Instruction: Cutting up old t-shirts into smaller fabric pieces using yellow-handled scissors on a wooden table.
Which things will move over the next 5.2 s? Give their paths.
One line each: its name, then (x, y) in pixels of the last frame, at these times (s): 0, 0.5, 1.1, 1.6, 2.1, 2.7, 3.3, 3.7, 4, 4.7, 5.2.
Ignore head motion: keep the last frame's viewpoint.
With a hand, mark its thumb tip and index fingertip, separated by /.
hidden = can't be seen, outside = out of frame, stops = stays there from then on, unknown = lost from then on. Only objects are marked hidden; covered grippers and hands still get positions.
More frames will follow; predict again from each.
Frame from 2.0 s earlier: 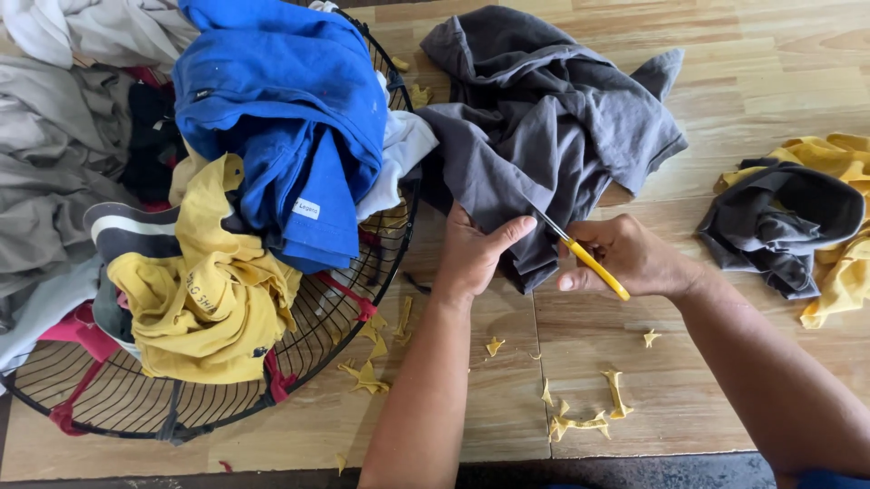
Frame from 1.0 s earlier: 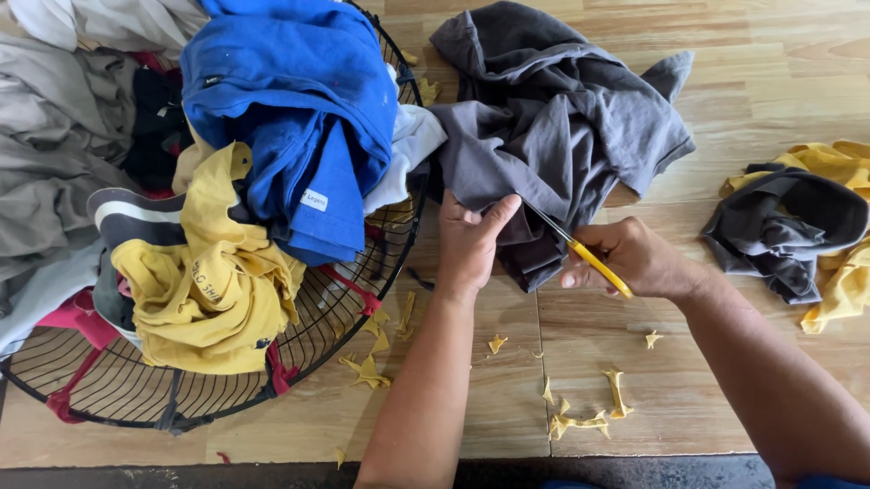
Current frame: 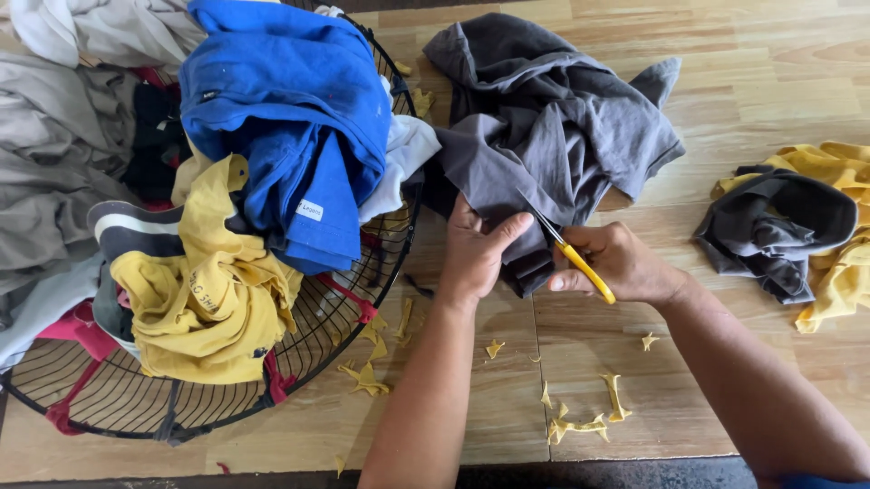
yellow-handled scissors: (565, 247) (561, 238) (561, 244) (564, 248) (631, 216) (529, 104) (758, 72) (580, 85) (735, 7) (705, 54) (616, 221)
gray t-shirt: (548, 143) (552, 137) (548, 144) (552, 145) (549, 148) (546, 181) (586, 157) (602, 166) (628, 141) (622, 146) (639, 145)
left hand: (538, 217)/(507, 185) (551, 222)/(509, 181) (549, 223)/(527, 207) (521, 213)/(501, 194) (496, 215)/(502, 194) (547, 231)/(548, 229) (535, 218)/(554, 219) (557, 255)/(564, 241) (473, 195)/(495, 180) (453, 190)/(486, 176) (486, 198)/(501, 187)
right hand: (549, 285)/(567, 269) (547, 274)/(557, 259) (549, 285)/(558, 262) (556, 289)/(562, 268) (634, 264)/(626, 233) (517, 144)/(537, 85) (739, 100)/(788, 50) (593, 98)/(585, 81) (741, 6)/outside (705, 39)/(715, 41) (608, 268)/(578, 220)

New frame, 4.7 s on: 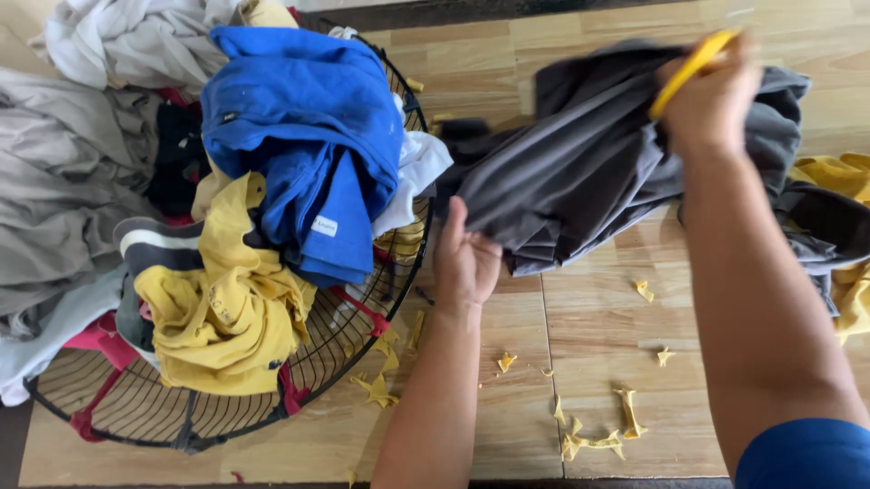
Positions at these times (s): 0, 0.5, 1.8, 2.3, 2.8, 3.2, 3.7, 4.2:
yellow-handled scissors: (699, 61) (614, 226) (558, 249) (560, 248) (556, 249) (558, 252) (556, 253) (567, 251)
left hand: (453, 200)/(484, 185) (485, 206)/(500, 196) (498, 223)/(474, 233) (512, 226)/(499, 197) (534, 230)/(507, 192) (523, 217)/(506, 189) (531, 230)/(513, 196) (519, 220)/(501, 190)
right hand: (697, 46)/(708, 48) (608, 273)/(577, 227) (546, 293)/(560, 267) (553, 286)/(575, 276) (545, 290)/(559, 269) (553, 300)/(566, 277) (551, 301)/(558, 275) (565, 294)/(579, 282)

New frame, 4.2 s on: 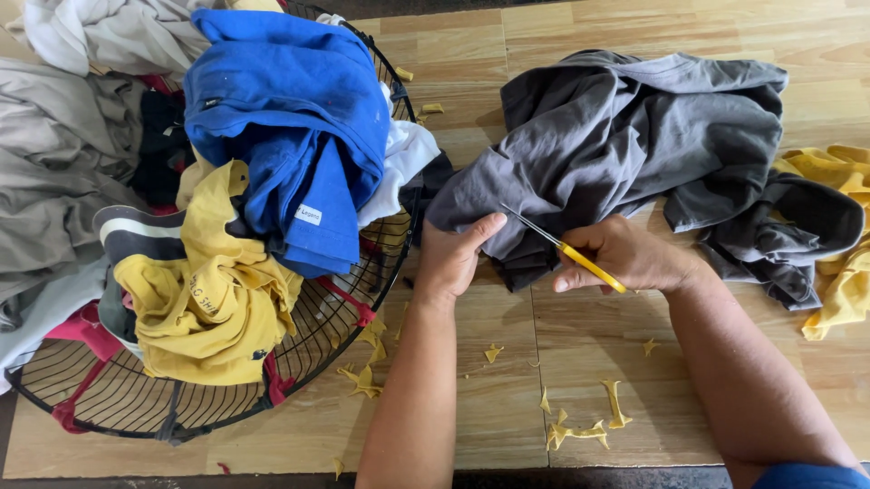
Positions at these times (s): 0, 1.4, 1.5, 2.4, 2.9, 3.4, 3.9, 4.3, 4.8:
left hand: (516, 216)/(499, 185) (514, 218)/(495, 201) (512, 214)/(495, 199) (514, 207)/(500, 195) (528, 225)/(513, 213) (526, 216)/(511, 204) (516, 218)/(496, 202) (510, 220)/(490, 201) (522, 230)/(499, 202)
right hand: (562, 291)/(576, 279) (555, 294)/(564, 270) (553, 295)/(562, 267) (552, 285)/(571, 274) (548, 278)/(571, 269) (550, 286)/(564, 267) stops

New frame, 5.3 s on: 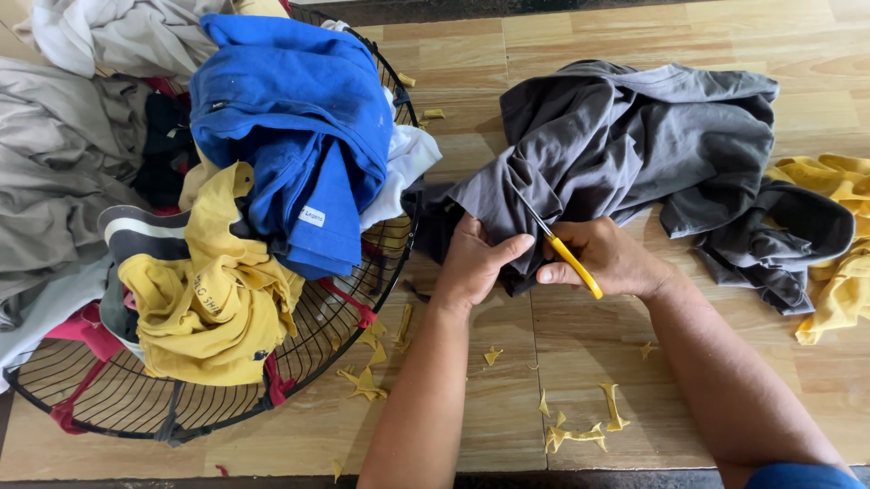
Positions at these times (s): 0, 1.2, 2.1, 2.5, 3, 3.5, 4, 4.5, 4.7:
left hand: (534, 241)/(515, 213) (519, 223)/(506, 209) (517, 218)/(502, 203) (527, 226)/(507, 205) (528, 228)/(510, 208) (512, 208)/(499, 194) (538, 233)/(513, 221) (547, 210)/(520, 190) (527, 218)/(511, 203)
right hand: (541, 276)/(557, 263) (553, 278)/(571, 270) (553, 291)/(562, 274) (548, 286)/(558, 271) (543, 275)/(564, 271) (547, 282)/(568, 277) (544, 286)/(568, 269) (551, 283)/(570, 276) (553, 286)/(569, 275)

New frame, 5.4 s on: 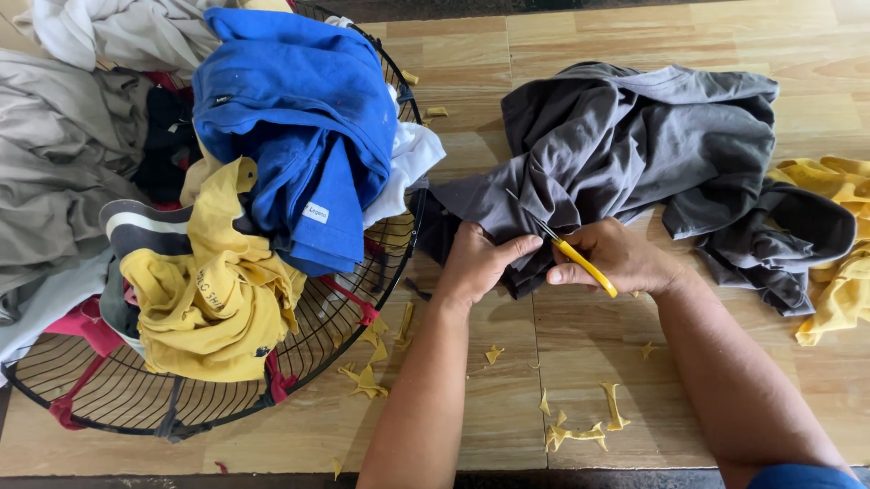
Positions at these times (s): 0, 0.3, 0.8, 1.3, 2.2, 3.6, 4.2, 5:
yellow-handled scissors: (560, 243) (562, 244) (556, 246) (551, 248) (550, 246) (525, 236) (593, 180) (603, 175)
left hand: (546, 235)/(533, 230) (520, 215)/(502, 200) (521, 215)/(502, 192) (520, 218)/(503, 184) (526, 240)/(492, 162) (475, 205)/(502, 173) (521, 223)/(502, 199) (531, 231)/(508, 206)
right hand: (552, 280)/(569, 274) (556, 284)/(571, 277) (548, 280)/(572, 275) (543, 284)/(563, 279) (541, 278)/(567, 277) (495, 253)/(518, 208) (538, 201)/(552, 190) (545, 200)/(560, 184)

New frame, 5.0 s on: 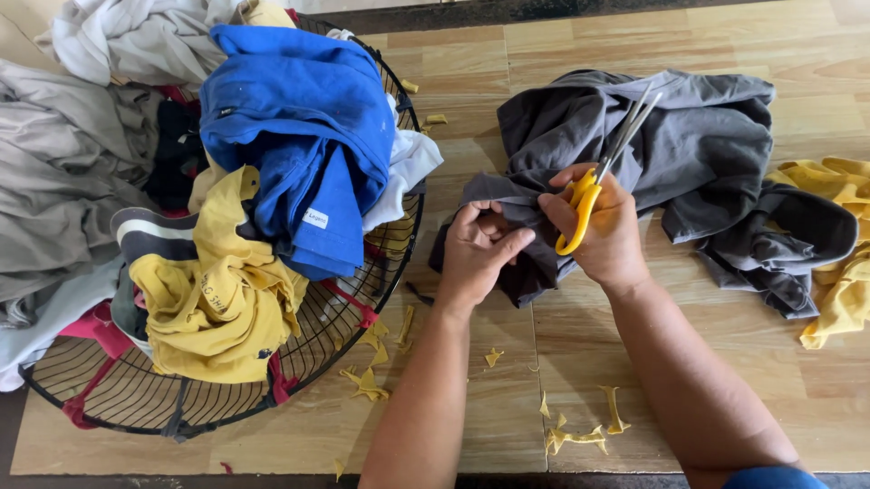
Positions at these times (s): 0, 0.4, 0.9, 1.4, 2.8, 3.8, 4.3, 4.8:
yellow-handled scissors: (597, 178) (559, 223) (567, 215) (567, 212) (579, 203) (549, 255) stops
left hand: (528, 234)/(506, 210) (519, 220)/(505, 203) (515, 235)/(511, 208) (517, 226)/(510, 220) (522, 232)/(515, 227) (507, 217)/(477, 191) (518, 223)/(489, 193) (515, 220)/(486, 187)
right hand: (541, 204)/(555, 187) (519, 229)/(523, 188) (524, 240)/(522, 202) (529, 243)/(529, 205) (534, 231)/(538, 199) (529, 301)/(549, 263) stops

